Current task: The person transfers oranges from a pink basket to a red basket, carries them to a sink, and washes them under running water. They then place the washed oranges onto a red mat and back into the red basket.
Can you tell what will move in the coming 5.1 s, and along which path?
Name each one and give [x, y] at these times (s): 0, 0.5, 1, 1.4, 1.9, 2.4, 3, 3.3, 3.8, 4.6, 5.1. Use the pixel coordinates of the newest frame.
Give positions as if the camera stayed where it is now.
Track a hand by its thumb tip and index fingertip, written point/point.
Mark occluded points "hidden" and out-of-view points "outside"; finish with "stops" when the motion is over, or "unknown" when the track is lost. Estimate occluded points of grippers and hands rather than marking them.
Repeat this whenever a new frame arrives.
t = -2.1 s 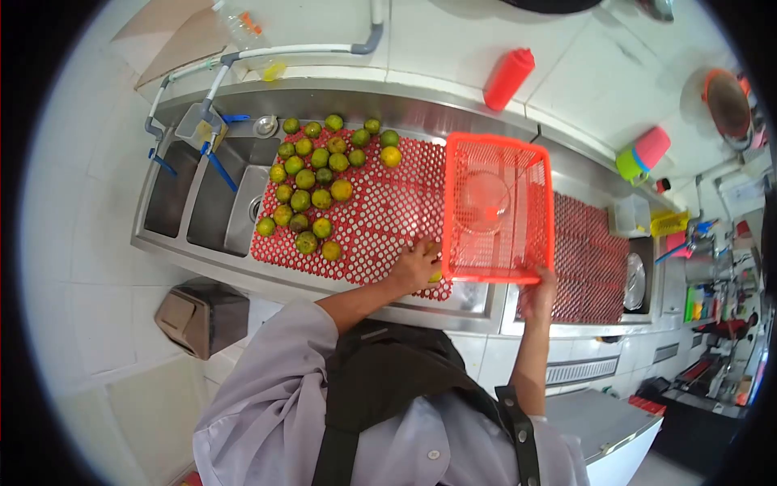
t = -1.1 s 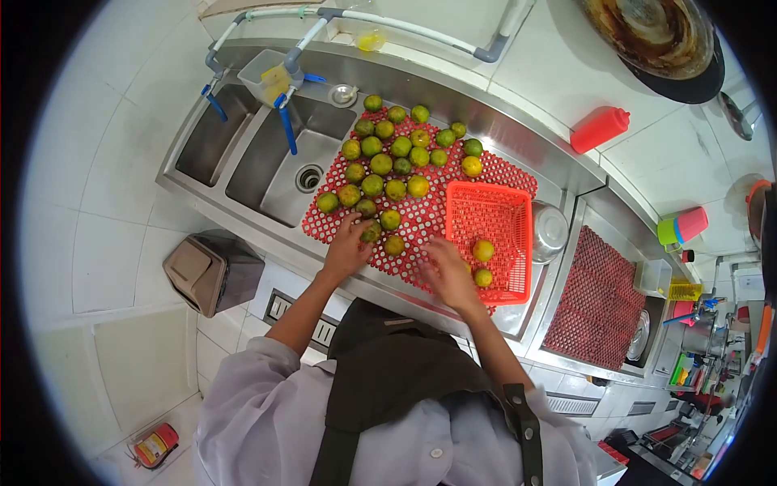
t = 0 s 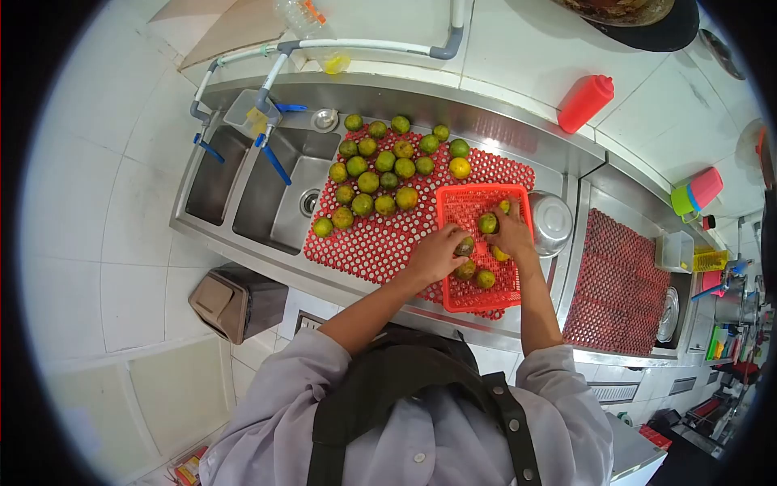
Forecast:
green orange: [464, 245] [399, 273] [463, 247] [443, 219] hidden hidden hidden hidden hidden hidden hidden
yellow-green orange: [342, 217] [342, 217] [342, 217] [343, 216] [346, 218] [349, 250] hidden hidden hidden hidden hidden
green orange: [385, 204] [379, 198] [487, 266] [494, 269] hidden hidden hidden hidden hidden hidden hidden
dark green orange: [388, 180] [388, 180] [388, 180] [388, 180] [388, 180] [388, 180] [411, 220] [418, 222] hidden hidden hidden
green orange: [339, 171] [339, 171] [339, 171] [339, 171] [339, 171] [339, 171] [339, 171] [339, 171] [318, 186] [286, 209] hidden
green orange: [356, 165] [356, 165] [356, 165] [356, 165] [356, 165] [356, 165] [356, 165] [356, 165] [356, 165] [356, 165] [348, 147]
green orange: [385, 162] [385, 162] [385, 162] [385, 162] [385, 162] [385, 162] [385, 162] [385, 162] [385, 162] [390, 166] [375, 199]
left hand: [465, 262]/[465, 235] [407, 287]/[405, 259] [458, 257]/[462, 231] [343, 231]/[330, 207] [346, 228]/[334, 206] [348, 253]/[346, 240] [349, 214]/[347, 202] [296, 192]/[291, 177] [313, 173]/[310, 163] [291, 209]/[296, 213] [354, 155]/[352, 140]
right hand: [488, 236]/[495, 209] [379, 215]/[387, 189] [481, 273]/[497, 255] [354, 221]/[351, 193] [361, 220]/[344, 190] [366, 202]/[365, 181] [412, 220]/[419, 199] [391, 213]/[401, 199] [329, 165]/[334, 137] [356, 170]/[360, 145] [369, 215]/[381, 188]

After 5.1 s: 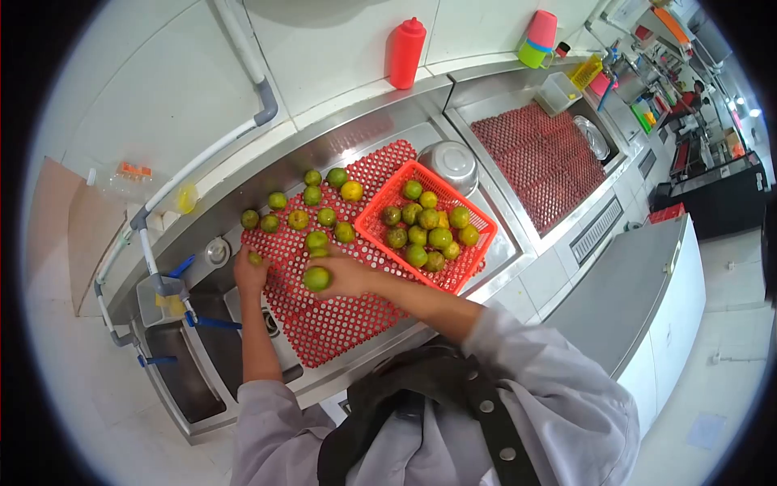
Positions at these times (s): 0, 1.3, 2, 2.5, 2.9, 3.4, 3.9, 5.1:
green orange: [317, 241] [315, 244] [316, 231] [431, 216] hidden hidden hidden hidden
green orange: [338, 177] [338, 177] [338, 177] [338, 177] [338, 172] [378, 204] [426, 243] hidden
green orange: [277, 200] [277, 200] [277, 200] [277, 200] [277, 202] [285, 200] [278, 196] [412, 197]
green orange: [270, 222] [270, 222] [264, 247] [399, 234] hidden hidden hidden hidden
left hand: [266, 260]/[253, 250] [275, 237]/[250, 219] [275, 239]/[259, 237] [413, 242]/[395, 213] [308, 218]/[286, 196] [307, 221]/[294, 207] [305, 212]/[296, 188] [418, 207]/[408, 183]
right hand: [326, 295]/[313, 266] [309, 257]/[307, 225] [313, 247]/[321, 220] [431, 229]/[425, 197] [314, 212]/[307, 177] [319, 213]/[313, 184] [430, 255]/[435, 221] [473, 236]/[474, 215]

